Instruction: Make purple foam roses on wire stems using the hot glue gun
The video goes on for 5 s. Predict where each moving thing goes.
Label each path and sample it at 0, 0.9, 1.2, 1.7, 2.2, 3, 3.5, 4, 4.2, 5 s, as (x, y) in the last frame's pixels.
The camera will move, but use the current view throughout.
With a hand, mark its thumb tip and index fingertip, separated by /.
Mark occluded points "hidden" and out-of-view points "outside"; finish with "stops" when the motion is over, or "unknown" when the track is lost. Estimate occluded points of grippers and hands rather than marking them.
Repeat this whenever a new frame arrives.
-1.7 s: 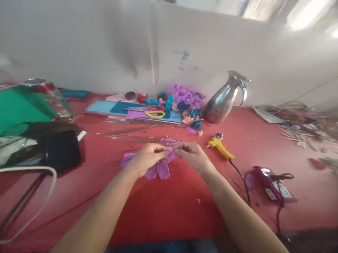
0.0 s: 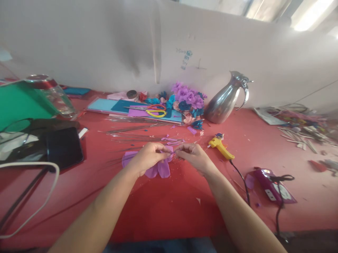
wire stem with purple bud: (171, 149) (171, 145) (171, 140) (171, 142) (168, 142) (166, 137) (154, 127) (161, 131) (160, 132) (157, 134)
purple foam petal: hidden hidden hidden hidden hidden hidden (164, 169) (169, 156) (169, 155) (170, 152)
left hand: (173, 155)/(172, 155) (172, 146)/(170, 148) (173, 145)/(170, 146) (175, 147)/(172, 150) (175, 148)/(169, 148) (172, 146)/(170, 144) (158, 134)/(154, 135) (164, 138)/(163, 137) (171, 147)/(169, 140) (171, 147)/(169, 144)
right hand: (176, 153)/(175, 154) (174, 148)/(175, 148) (163, 155)/(163, 157) (168, 153)/(169, 162) (165, 155)/(164, 158) (170, 154)/(170, 157) (167, 167)/(171, 167) (170, 154)/(170, 152) (171, 152)/(173, 148) (176, 149)/(173, 149)

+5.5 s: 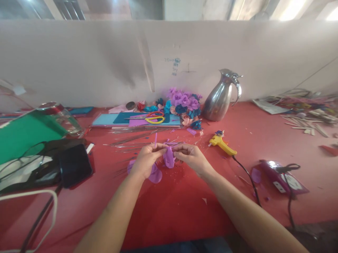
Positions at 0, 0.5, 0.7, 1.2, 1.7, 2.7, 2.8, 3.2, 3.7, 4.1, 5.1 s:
yellow hot glue gun: (222, 144) (222, 144) (222, 144) (222, 144) (222, 144) (222, 144) (222, 144) (222, 144) (222, 144) (222, 144) (229, 156)
wire stem with purple bud: (156, 141) (160, 141) (158, 140) (158, 140) (157, 141) (159, 143) (160, 143) (161, 139) (136, 143) (165, 150) hidden
purple foam petal: (169, 157) (170, 156) (171, 154) (171, 155) (171, 156) (172, 157) (172, 157) (172, 153) (157, 149) (172, 156) (186, 169)
left hand: (171, 149)/(169, 148) (172, 150)/(167, 147) (171, 149)/(169, 149) (171, 151)/(170, 152) (167, 149)/(168, 150) (170, 154)/(170, 154) (171, 154)/(171, 154) (173, 151)/(171, 150) (154, 149)/(152, 147) (180, 162)/(177, 156) (181, 167)/(182, 165)
right hand: (173, 153)/(171, 151) (172, 154)/(173, 151) (174, 152)/(174, 149) (174, 152)/(174, 148) (173, 155)/(172, 151) (175, 154)/(173, 149) (174, 154)/(172, 149) (177, 148)/(176, 146) (176, 151)/(173, 149) (178, 157)/(179, 157) (221, 164)/(219, 165)

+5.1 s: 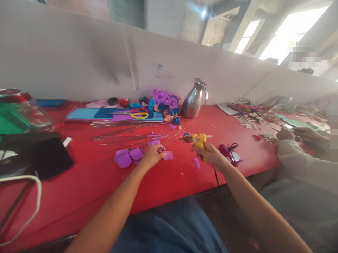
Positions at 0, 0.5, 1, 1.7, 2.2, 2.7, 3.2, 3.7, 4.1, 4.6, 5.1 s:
yellow hot glue gun: (199, 141) (188, 154) (186, 151) (187, 149) (188, 153) (195, 147) (191, 132) (196, 134) stops
purple foam petal: (167, 155) (167, 155) (167, 155) (168, 156) (168, 157) (168, 156) (163, 148) (161, 148) (156, 141) (165, 131) (160, 133)
left hand: (164, 154)/(165, 153) (163, 156)/(165, 152) (165, 156)/(165, 154) (164, 157)/(165, 153) (164, 156)/(165, 152) (165, 157)/(165, 154) (161, 144)/(161, 145) (160, 143)/(161, 143) (160, 146)/(159, 138) (153, 135)/(154, 137) (158, 137)/(154, 140)
right hand: (193, 146)/(192, 149) (185, 162)/(191, 166) (183, 158)/(190, 162) (183, 155)/(190, 160) (184, 160)/(192, 165) (191, 155)/(193, 155) (191, 136)/(192, 133) (195, 132)/(194, 137) (160, 147)/(156, 149) (166, 129)/(166, 134) (164, 132)/(164, 133)

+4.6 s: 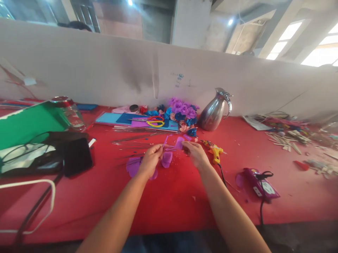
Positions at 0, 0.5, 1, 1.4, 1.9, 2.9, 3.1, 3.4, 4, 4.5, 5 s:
wire stem with purple bud: (165, 143) (171, 143) (172, 144) (172, 144) (171, 144) (172, 148) stops
purple foam petal: (180, 143) (174, 145) (174, 146) (174, 146) (173, 146) (175, 149) stops
left hand: (167, 147)/(168, 148) (172, 150)/(168, 152) (173, 151)/(169, 148) (173, 151)/(169, 151) (173, 151)/(168, 150) (174, 152)/(171, 154) (174, 153)/(171, 156) (173, 154)/(170, 155) (174, 151)/(172, 155) (172, 151)/(172, 153) (173, 151)/(174, 155)
right hand: (181, 141)/(181, 146) (178, 145)/(178, 146) (177, 145)/(177, 146) (176, 146)/(176, 147) (177, 146)/(177, 148) (176, 148)/(174, 148) (175, 148)/(174, 150) (175, 149)/(174, 150) (176, 148)/(174, 150) (176, 147)/(174, 151) (177, 150)/(176, 153)

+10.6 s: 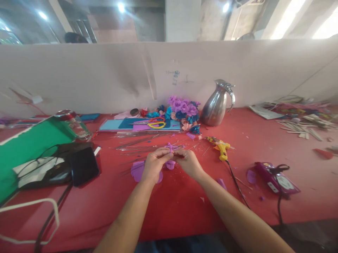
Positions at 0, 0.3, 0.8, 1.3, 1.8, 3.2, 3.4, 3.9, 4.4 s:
wire stem with purple bud: (171, 148) (170, 150) (155, 142) (152, 139) (150, 142) (148, 151) (146, 150) (114, 150) (141, 150)
purple foam petal: (171, 164) (171, 164) (171, 164) (169, 161) (169, 162) (156, 165) (158, 159) (161, 159) (159, 163)
left hand: (173, 154)/(173, 153) (172, 154)/(170, 154) (161, 146)/(158, 148) (157, 145)/(154, 146) (154, 147)/(151, 149) (165, 158)/(165, 153) (164, 159)/(163, 153) (139, 147)/(138, 144) (160, 157)/(160, 153)
right hand: (170, 156)/(168, 160) (171, 156)/(168, 158) (177, 159)/(174, 156) (177, 160)/(175, 162) (176, 162)/(172, 164) (168, 159)/(169, 165) (169, 156)/(168, 157) (170, 156)/(170, 157) (168, 159)/(168, 159)

